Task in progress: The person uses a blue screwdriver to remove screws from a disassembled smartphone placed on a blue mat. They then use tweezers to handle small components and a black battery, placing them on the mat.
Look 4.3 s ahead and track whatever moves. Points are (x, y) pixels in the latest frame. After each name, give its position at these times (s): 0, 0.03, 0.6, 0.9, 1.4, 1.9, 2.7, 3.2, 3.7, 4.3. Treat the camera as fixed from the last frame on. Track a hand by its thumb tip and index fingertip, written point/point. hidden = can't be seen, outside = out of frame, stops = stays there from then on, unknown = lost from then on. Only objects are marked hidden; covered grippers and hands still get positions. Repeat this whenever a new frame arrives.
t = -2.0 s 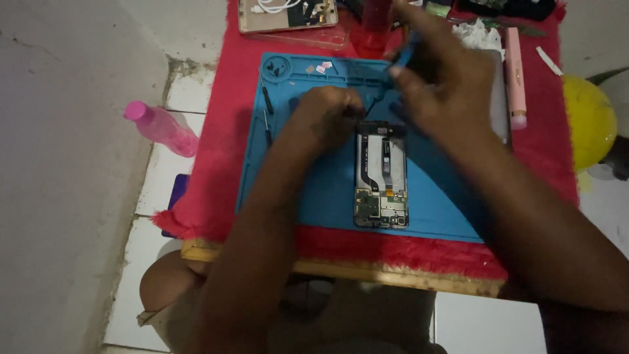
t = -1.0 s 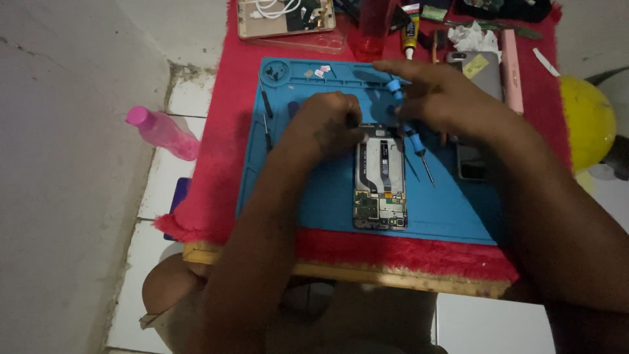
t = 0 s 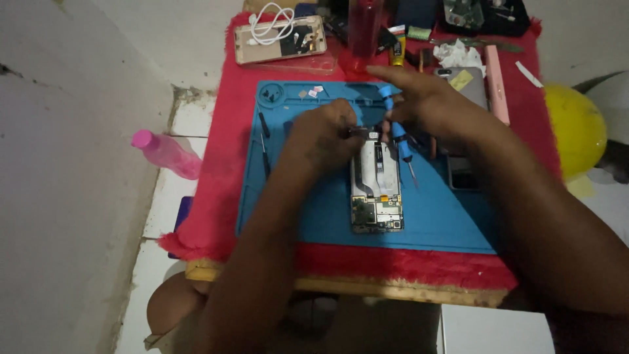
light blue screwdriver: (399, 133) (399, 133) (418, 98) (422, 96) (465, 55) (439, 58) (433, 60) (424, 65) (412, 72) (411, 79)
disassembled smartphone: (376, 181) (377, 180) (383, 145) (385, 148) (388, 148) (389, 147) (391, 146) (391, 146) (391, 150) (393, 157)
left hand: (362, 138)/(356, 129) (362, 135)/(357, 125) (371, 111)/(378, 119) (365, 106)/(380, 113) (365, 102)/(381, 114) (370, 106)/(388, 106) (370, 105)/(380, 82) (365, 105)/(371, 77) (369, 110)/(374, 81) (375, 114)/(386, 97)
right hand: (395, 114)/(370, 66) (395, 111)/(372, 62) (419, 74)/(410, 16) (420, 74)/(411, 15) (482, 37)/outside (459, 40)/outside (453, 43)/outside (441, 52)/(468, 5) (408, 72)/(424, 25) (402, 79)/(415, 40)

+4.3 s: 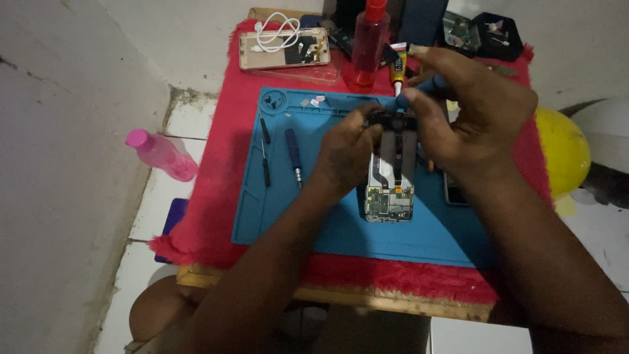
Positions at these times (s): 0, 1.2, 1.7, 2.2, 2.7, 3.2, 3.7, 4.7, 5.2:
light blue screwdriver: (415, 94) (400, 99) (402, 96) (397, 97) stops
left hand: (375, 126)/(387, 110) (372, 128)/(380, 118) (370, 129)/(377, 120) (370, 129)/(376, 126) (367, 128)/(374, 123) (368, 131)/(375, 129) (368, 131)/(373, 120) (367, 130)/(375, 126) (371, 130)/(376, 125)
right hand: (407, 94)/(421, 58) (405, 96)/(402, 60) (401, 93)/(397, 60) (401, 89)/(401, 54) (395, 88)/(397, 60) stops

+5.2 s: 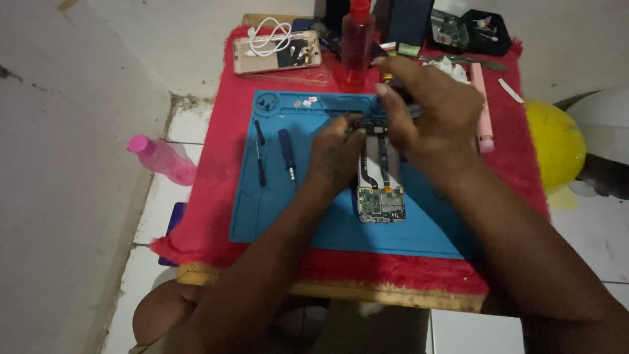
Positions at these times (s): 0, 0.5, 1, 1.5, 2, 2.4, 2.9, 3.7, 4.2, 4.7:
light blue screwdriver: (383, 95) (382, 96) (381, 97) (384, 96) (383, 96) (413, 76) (431, 77) (441, 82) (425, 88) (424, 89)
disassembled smartphone: (380, 170) (380, 170) (379, 169) (379, 168) (381, 168) (384, 169) (381, 170) (356, 180) (351, 192) (353, 195)
left hand: (362, 128)/(368, 123) (359, 127)/(365, 123) (356, 128)/(365, 125) (358, 124)/(365, 122) (359, 124)/(365, 124) (363, 124)/(374, 123) (352, 120)/(368, 127) (345, 119)/(359, 127) (360, 136)/(352, 149) (365, 141)/(355, 148)
right hand: (381, 86)/(383, 58) (382, 86)/(377, 63) (385, 86)/(380, 60) (387, 87)/(384, 68) (381, 87)/(383, 60) (436, 53)/(468, 2) (452, 42)/outside (460, 53)/(462, 21) (438, 61)/(441, 28) (436, 62)/(438, 27)

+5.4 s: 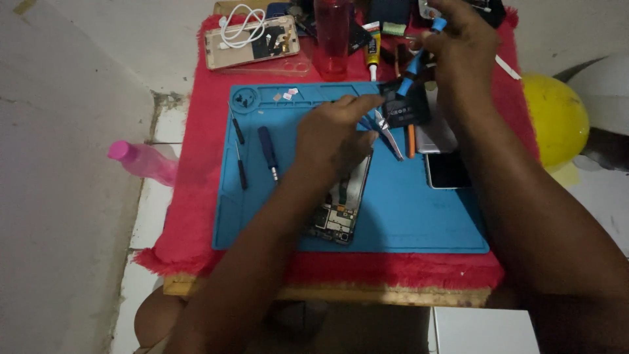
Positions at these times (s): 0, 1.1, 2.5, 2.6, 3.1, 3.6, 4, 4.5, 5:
light blue screwdriver: (415, 67) (411, 70) (405, 126) (408, 127) (403, 131) hidden hidden hidden hidden
metal tweezers: (389, 137) (394, 139) (366, 107) (369, 108) (366, 109) (365, 110) (368, 111) (361, 113) (358, 111)
small silver phone component: (379, 122) (380, 126) (348, 101) (348, 104) (346, 106) (337, 106) (340, 109) (335, 113) (328, 114)
left hand: (374, 135)/(380, 100) (373, 124)/(379, 120) (337, 98)/(347, 90) (336, 97)/(345, 90) (353, 109)/(350, 102) (337, 104)/(341, 102) (337, 104)/(342, 103) (332, 105)/(334, 102) (312, 106)/(327, 113)
right hand: (428, 35)/(431, 1) (429, 39)/outside (366, 115)/(362, 110) (366, 117)/(365, 113) (364, 122)/(364, 115) (375, 120)/(379, 113) (372, 123)/(373, 113) (371, 122)/(374, 111) (371, 115)/(373, 102)

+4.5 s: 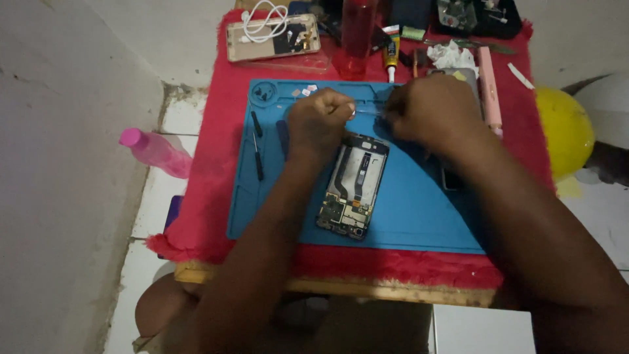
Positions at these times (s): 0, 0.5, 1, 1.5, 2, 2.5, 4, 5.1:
light blue screwdriver: hidden hidden hidden (425, 122) (406, 139) (402, 137) (398, 136) (397, 136)
small silver phone component: (352, 111) (345, 111) (345, 110) (342, 99) (363, 111) (364, 110) (359, 106) (359, 101)
left hand: (351, 103)/(353, 101) (332, 103)/(345, 111) (333, 101)/(345, 94) (337, 96)/(347, 91) (366, 109)/(359, 107) (364, 110)/(358, 109) (352, 110)/(360, 87) (339, 105)/(341, 97)
right hand: (388, 122)/(391, 112) (388, 116)/(390, 103) (387, 115)/(386, 103) (393, 82)/(388, 85) (372, 114)/(364, 111) (366, 117)/(367, 118) (364, 105)/(362, 111) (367, 103)/(363, 102)

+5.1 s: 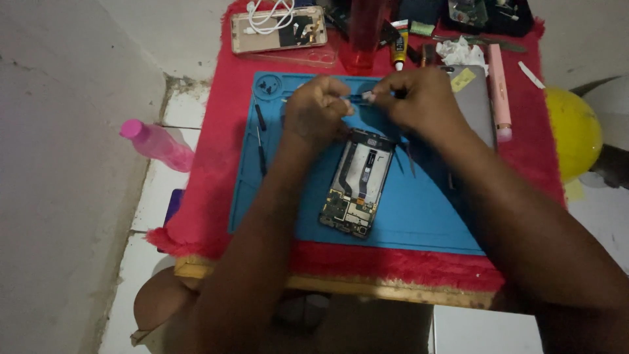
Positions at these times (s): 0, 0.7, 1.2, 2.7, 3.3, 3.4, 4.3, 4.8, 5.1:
light blue screwdriver: (404, 133) (400, 139) (398, 143) (452, 44) (437, 55) (437, 55) (438, 54) (434, 56) (431, 56)
small silver phone component: (367, 96) (361, 111) (357, 121) stops
left hand: (346, 99)/(348, 92) (340, 96)/(348, 87) (343, 86)/(349, 83) (364, 100)/(355, 63) (366, 102)/(356, 64) (367, 104)/(355, 64) (366, 103)/(354, 60) (366, 100)/(352, 62) (367, 100)/(347, 57)
right hand: (374, 98)/(370, 98) (369, 119)/(362, 111) (370, 117)/(364, 113) (477, 6)/outside (462, 22)/outside (462, 23)/outside (462, 20)/outside (455, 18)/outside (452, 22)/outside

